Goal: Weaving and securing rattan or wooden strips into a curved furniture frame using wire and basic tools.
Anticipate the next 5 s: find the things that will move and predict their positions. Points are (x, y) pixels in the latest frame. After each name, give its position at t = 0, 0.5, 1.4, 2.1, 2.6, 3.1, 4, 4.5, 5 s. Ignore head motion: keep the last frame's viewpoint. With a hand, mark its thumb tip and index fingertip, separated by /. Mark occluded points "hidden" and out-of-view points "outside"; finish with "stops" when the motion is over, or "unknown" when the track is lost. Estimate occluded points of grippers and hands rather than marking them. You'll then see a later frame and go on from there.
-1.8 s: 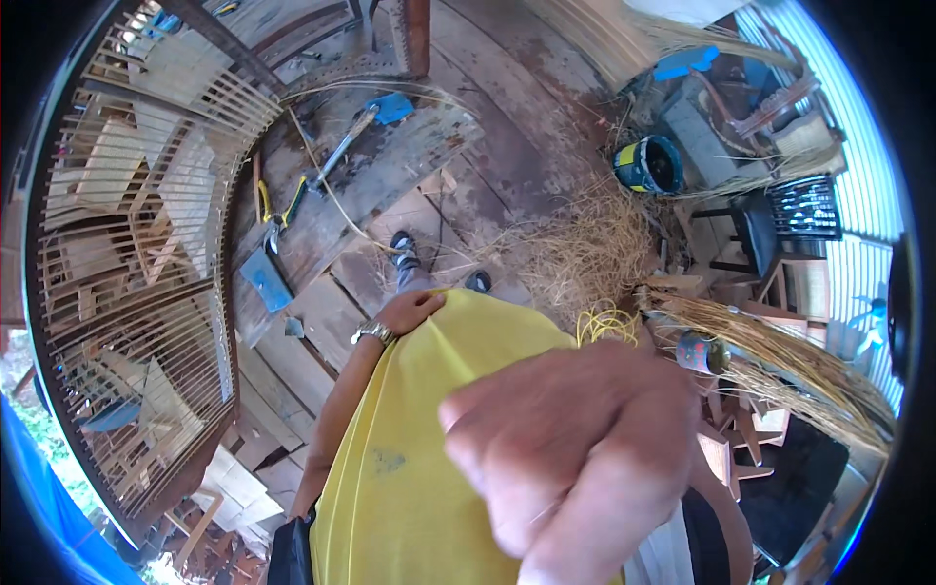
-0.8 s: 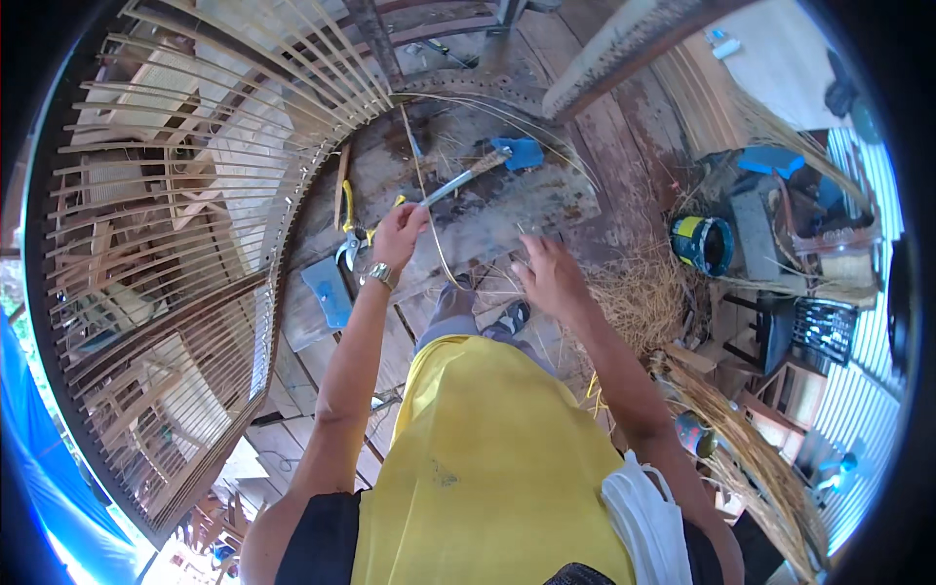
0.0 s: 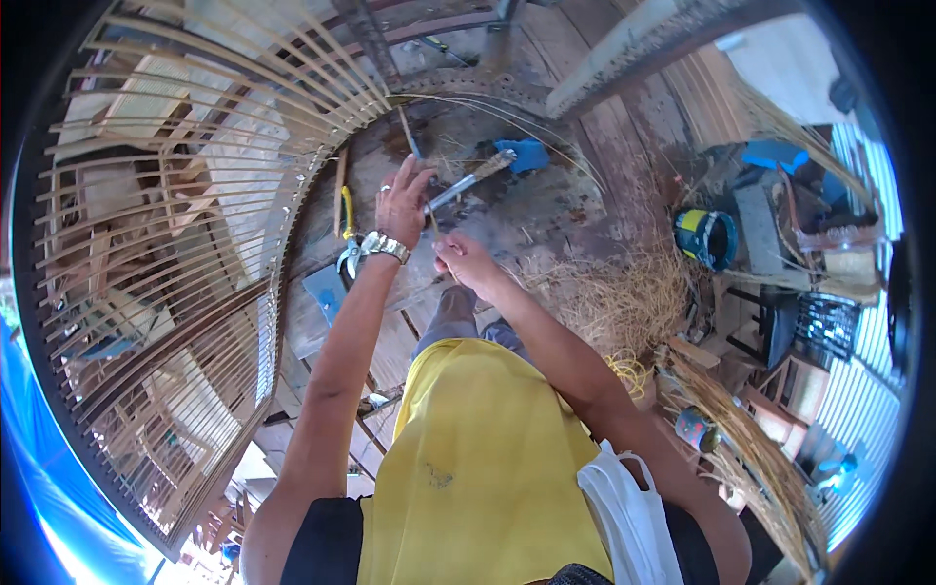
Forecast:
long thin rattan strand: (436, 230) (529, 306) (505, 418) (534, 347) (474, 267) (451, 232) (349, 195) (393, 235) (444, 289)
left hand: (395, 201)/(403, 176) (411, 214)/(416, 195) (413, 393)/(411, 382) (499, 352)/(489, 348) (394, 206)/(378, 197) (386, 174)/(388, 180) (324, 209)/(331, 208) (356, 226)/(367, 225) (415, 284)/(418, 278)
right hand: (411, 248)/(410, 248) (595, 443)/(593, 446) (665, 500)/(667, 498) (525, 436)/(518, 414) (518, 364)/(508, 368) (466, 304)/(472, 297) (408, 183)/(411, 180) (378, 259)/(372, 266) (438, 300)/(435, 293)

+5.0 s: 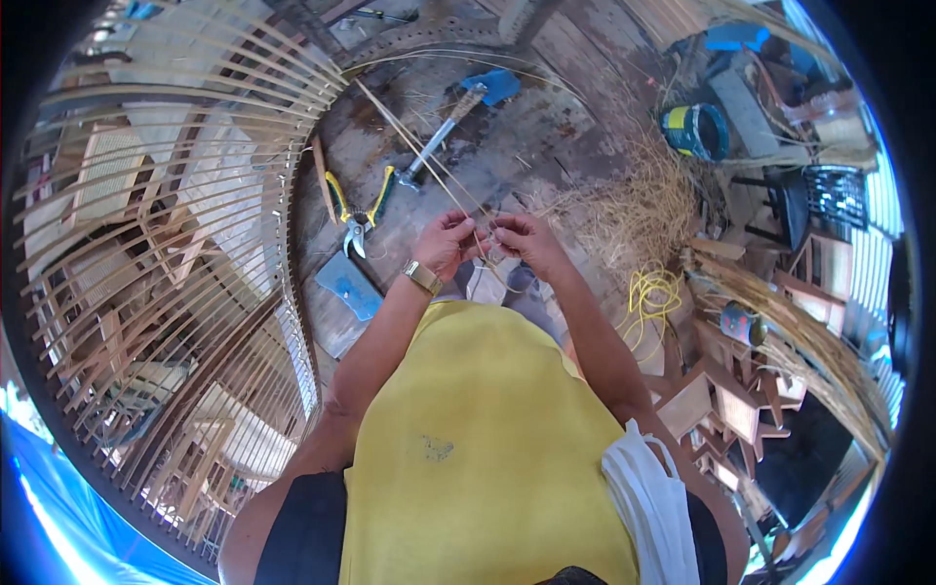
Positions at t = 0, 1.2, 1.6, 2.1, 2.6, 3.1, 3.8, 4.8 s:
long thin rattan strand: (475, 222) (578, 278) (588, 324) (580, 335) (586, 322) (608, 316) (628, 331) (640, 322)
left hand: (445, 226)/(445, 220) (536, 253)/(539, 262) (522, 285)/(513, 288) (543, 344)/(528, 335) (521, 321)/(512, 321) (566, 312)/(562, 287) (535, 326)/(530, 323) (577, 331)/(568, 331)
right hand: (472, 236)/(466, 230) (623, 339)/(620, 342) (695, 366)/(696, 367) (592, 335)/(584, 333) (654, 321)/(655, 316) (661, 322)/(656, 316) (713, 322)/(711, 317) (696, 293)/(695, 289)

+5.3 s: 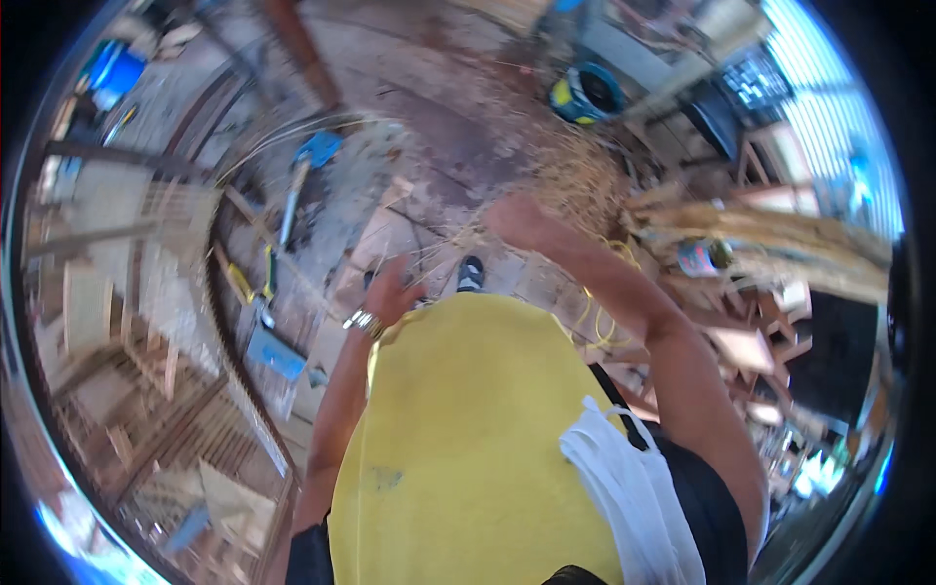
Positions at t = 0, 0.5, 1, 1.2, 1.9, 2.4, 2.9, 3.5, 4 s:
long thin rattan strand: (443, 253) (341, 271) (254, 299) (250, 309) (254, 333) (290, 314) (372, 277) (361, 280) (349, 290)
yellow-handled pruning shears: (259, 298) (259, 298) (259, 298) (259, 298) (229, 276) (402, 175) (436, 253) (427, 249) (417, 255)
left hand: (394, 294)/(378, 258) (346, 302)/(347, 289) (290, 343)/(298, 341) (265, 354)/(274, 349) (263, 377)/(272, 370) (284, 346)/(294, 340) (350, 302)/(360, 300) (337, 311)/(348, 307) (329, 319)/(340, 316)
right hand: (473, 230)/(473, 229) (360, 271)/(358, 272) (249, 262)/(248, 259) (206, 304)/(197, 302) (186, 316)/(182, 314) (312, 238)/(300, 242) (383, 296)/(381, 272) (362, 292)/(363, 261) (346, 299)/(347, 273)

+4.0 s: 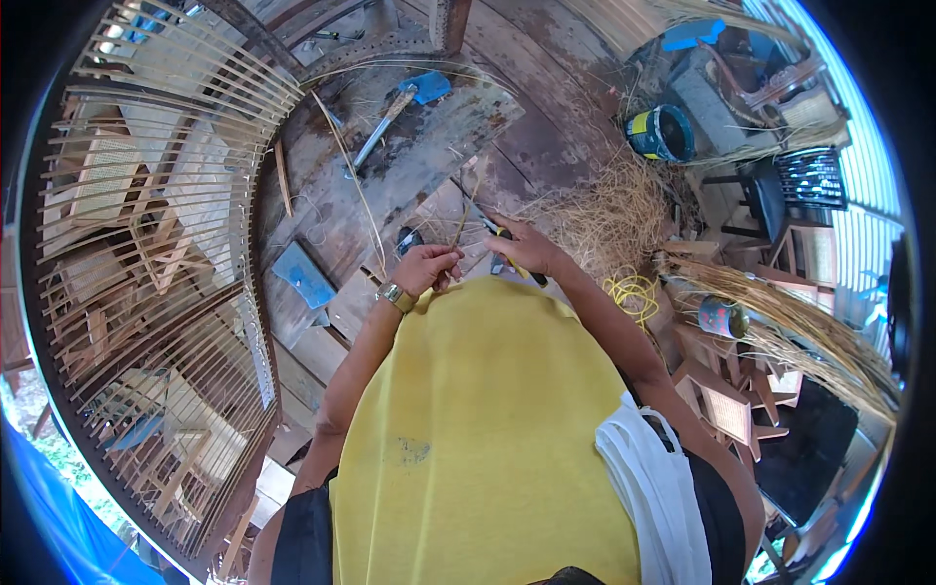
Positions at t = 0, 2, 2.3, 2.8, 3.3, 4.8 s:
long thin rattan strand: (458, 238) (556, 260) (544, 277) (404, 148) (225, 66) hidden
yellow-handled pruning shears: (496, 231) (317, 226) stops
left hand: (427, 259)/(436, 261) (527, 302)/(526, 319) (513, 294)/(515, 308) (408, 223)/(412, 221) (262, 179)/(270, 165) unknown
right hand: (459, 246)/(459, 221) (536, 246)/(520, 245) (510, 264)/(502, 267) (354, 172)/(362, 180) (132, 80)/(135, 80) unknown

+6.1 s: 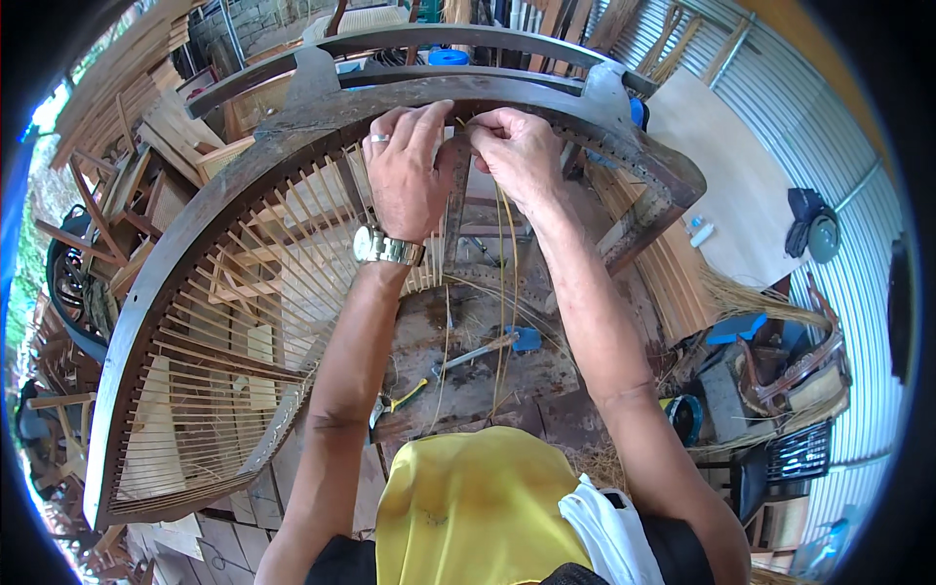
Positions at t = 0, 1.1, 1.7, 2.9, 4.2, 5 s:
long thin rattan strand: (509, 219) (530, 238) (525, 234) (492, 190) (469, 208) (501, 199)
left hand: (421, 145)/(422, 108) (469, 143)/(488, 127) (492, 126)/(495, 121) (525, 145)/(532, 118) (449, 225)/(454, 223) (504, 196)/(507, 198)
right hand: (445, 131)/(442, 134) (476, 147)/(469, 157) (474, 151)/(462, 154) (498, 172)/(509, 174) (592, 373)/(592, 370) (482, 174)/(502, 162)

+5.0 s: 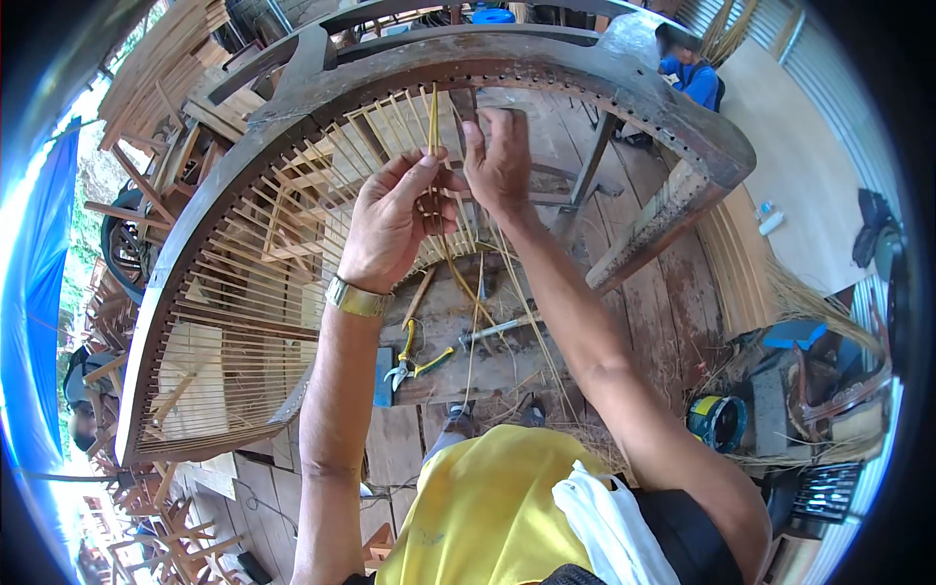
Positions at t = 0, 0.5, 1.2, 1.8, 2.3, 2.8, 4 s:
long thin rattan strand: (434, 161) (433, 167) (416, 171) (417, 167) (429, 182) (476, 165) (455, 228)
left hand: (398, 159)/(418, 160) (404, 167)/(418, 174) (376, 178)/(390, 180) (381, 171)/(398, 175) (403, 199)/(416, 205) (408, 164)/(414, 158) (463, 281)/(460, 274)
right hand: (432, 134)/(455, 116) (400, 122)/(422, 86) (404, 132)/(423, 118) (401, 110)/(417, 96) (403, 121)/(411, 148) (595, 438)/(596, 446) (443, 160)/(435, 162)

